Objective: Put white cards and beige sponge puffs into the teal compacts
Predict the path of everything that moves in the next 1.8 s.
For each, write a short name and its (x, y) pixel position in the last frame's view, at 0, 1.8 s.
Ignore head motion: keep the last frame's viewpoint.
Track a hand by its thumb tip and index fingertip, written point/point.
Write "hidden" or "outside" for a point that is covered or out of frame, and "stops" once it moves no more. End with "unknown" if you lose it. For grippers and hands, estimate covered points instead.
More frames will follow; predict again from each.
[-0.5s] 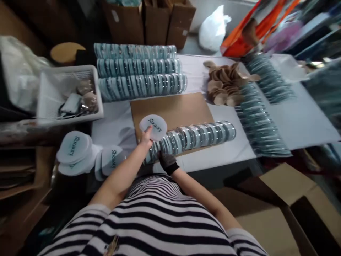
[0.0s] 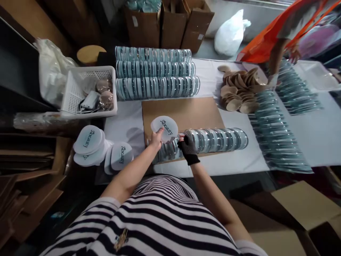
left hand: (164, 127)/(161, 126) (152, 142)/(148, 137)
right hand: (178, 139)/(178, 137) (159, 157)/(159, 156)

